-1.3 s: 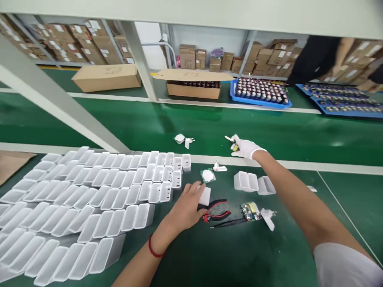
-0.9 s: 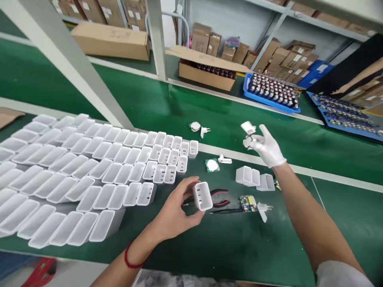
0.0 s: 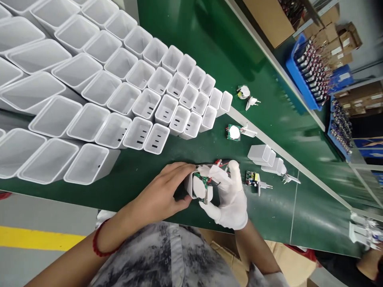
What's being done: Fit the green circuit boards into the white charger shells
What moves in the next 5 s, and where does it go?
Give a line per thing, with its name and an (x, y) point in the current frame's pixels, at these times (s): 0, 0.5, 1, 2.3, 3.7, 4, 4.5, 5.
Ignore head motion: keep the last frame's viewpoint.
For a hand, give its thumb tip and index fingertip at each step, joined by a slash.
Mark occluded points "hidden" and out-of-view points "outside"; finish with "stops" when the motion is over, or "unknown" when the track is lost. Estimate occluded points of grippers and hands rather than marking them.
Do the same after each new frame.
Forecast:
white charger shell: (194, 186) (192, 183) (193, 182) (192, 194) (181, 189) (184, 191) (179, 195) (176, 189)
green circuit board with plug: (202, 187) (199, 182) (198, 180) (192, 190) (178, 188) (181, 192) hidden hidden
green circuit board with plug: (244, 92) (244, 92) (244, 92) (290, 109) (207, 144) stops
left hand: (187, 190)/(198, 170) (187, 191)/(199, 170) (187, 190)/(201, 168) (186, 186)/(194, 170) (185, 190)/(188, 174) (188, 191)/(188, 174) (158, 199)/(160, 180) (155, 193)/(160, 179)
right hand: (202, 199)/(234, 161) (203, 200)/(226, 162) (203, 199)/(215, 163) (283, 110)/(281, 96) (189, 201)/(187, 183) (195, 202)/(197, 183) (189, 203)/(186, 190) (188, 199)/(186, 187)

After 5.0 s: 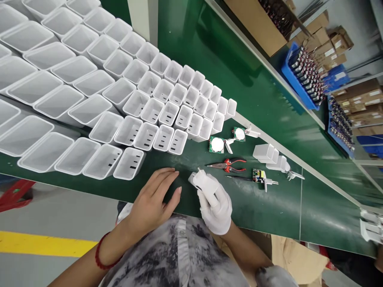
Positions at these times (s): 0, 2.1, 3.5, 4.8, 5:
white charger shell: (198, 181) (265, 100) (298, 128) stops
white charger shell: (205, 129) (205, 129) (199, 175) stops
green circuit board with plug: (217, 145) (217, 145) (230, 176) (202, 177) (202, 177)
left hand: (177, 187)/(182, 174) (192, 177)/(198, 168) (197, 182)/(197, 162) stops
right hand: (204, 193)/(204, 181) (268, 92)/(271, 91) (235, 186)/(236, 159) (214, 183)/(207, 181) (214, 183)/(208, 182)

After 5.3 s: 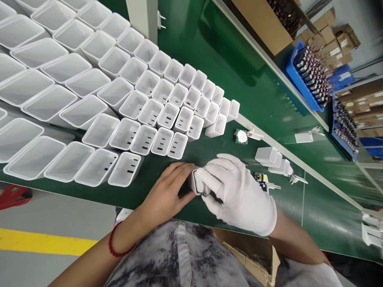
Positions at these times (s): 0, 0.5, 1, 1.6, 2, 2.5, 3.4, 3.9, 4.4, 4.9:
white charger shell: (196, 183) (198, 182) (202, 184) (199, 186) (198, 177) (207, 182) (251, 184) (293, 124) (299, 131) (309, 141)
white charger shell: (218, 125) (218, 125) (218, 125) (218, 125) (218, 125) (218, 125) (218, 125) (218, 125) (219, 122) (185, 180)
green circuit board with plug: (203, 41) (203, 41) (203, 41) (203, 41) (203, 41) (203, 41) (203, 41) (203, 41) (203, 41) (289, 97)
left hand: (195, 190)/(198, 168) (194, 188)/(199, 167) (204, 183)/(209, 157) (197, 184)/(203, 174) (196, 180)/(201, 170) (196, 177)/(198, 167) (219, 194)/(224, 172) (219, 175)/(227, 163) (212, 135)/(217, 134) (187, 193)/(192, 186)
right hand: (207, 189)/(204, 187) (217, 191)/(222, 166) (214, 188)/(205, 177) (199, 181)/(191, 171) (197, 175)/(191, 173) (220, 171)/(205, 165) (248, 164)/(229, 154) (291, 127)/(296, 117) (273, 102)/(281, 98) (256, 114)/(266, 101)

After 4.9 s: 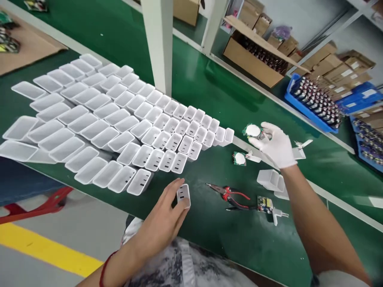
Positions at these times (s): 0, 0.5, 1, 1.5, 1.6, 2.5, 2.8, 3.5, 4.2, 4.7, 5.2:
white charger shell: (183, 195) (188, 209) (189, 199) (188, 200) (187, 200) (183, 198) (184, 197) (178, 199) (178, 183) (181, 199) (236, 204)
green circuit board with plug: (253, 132) (184, 211) (190, 213) (188, 199) (188, 199) (182, 196) hidden hidden hidden hidden hidden
left hand: (184, 207)/(188, 201) (185, 225)/(178, 198) (193, 209)/(195, 191) (193, 205)/(193, 188) (193, 205)/(193, 188) (195, 211)/(194, 180) (194, 199)/(196, 184) (183, 191)/(187, 180) (183, 190)/(185, 180) (185, 193)/(187, 181) (199, 211)/(205, 197)
right hand: (248, 139)/(256, 128) (210, 214)/(209, 188) (202, 222)/(202, 200) (194, 208)/(198, 203) (194, 208)/(198, 204) (202, 214)/(207, 183) (188, 217)/(195, 193) (187, 196)/(187, 187) (187, 191)/(188, 188) (186, 209)/(192, 184) (239, 187)/(227, 178)

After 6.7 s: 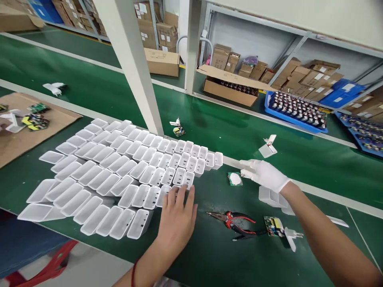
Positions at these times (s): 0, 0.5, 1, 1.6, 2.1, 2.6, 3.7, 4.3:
white charger shell: (188, 180) (200, 218) (200, 224) (198, 228) stops
green circuit board with plug: (179, 132) (181, 133) (187, 136) (187, 235) (186, 223) (188, 221) hidden hidden
left hand: (191, 203)/(196, 191) (195, 227)/(197, 226) (190, 241)/(199, 213) (199, 237)/(197, 211) (195, 233)/(196, 213) (196, 234)/(197, 213) (195, 224)/(194, 213) (194, 225)/(192, 217)
right hand: (243, 169)/(240, 162) (192, 136)/(194, 131) (198, 128)/(199, 129) (204, 252)/(222, 198) (198, 241)/(214, 196) (196, 243)/(213, 196) (197, 230)/(194, 211) (196, 227)/(191, 213)

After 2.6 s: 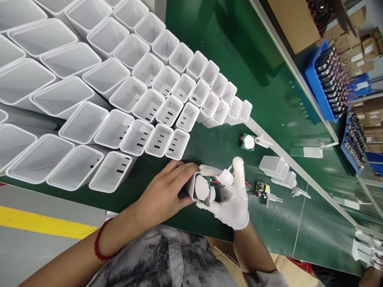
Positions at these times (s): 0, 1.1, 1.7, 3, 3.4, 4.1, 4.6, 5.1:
white charger shell: (194, 187) (199, 191) (201, 191) (250, 191) (249, 187) (238, 143) (245, 178) (230, 186)
left hand: (192, 189)/(201, 171) (202, 186)/(204, 174) (196, 184)/(197, 175) (227, 217)/(258, 220) (230, 204)/(255, 202) (199, 194)/(208, 186) (233, 199)/(243, 173) (243, 207)/(232, 175)
right hand: (201, 207)/(241, 159) (203, 192)/(198, 167) (201, 187)/(195, 169) (263, 183)/(250, 165) (266, 178)/(242, 160) (235, 149)/(234, 132) (270, 166)/(244, 153) (267, 196)/(255, 185)

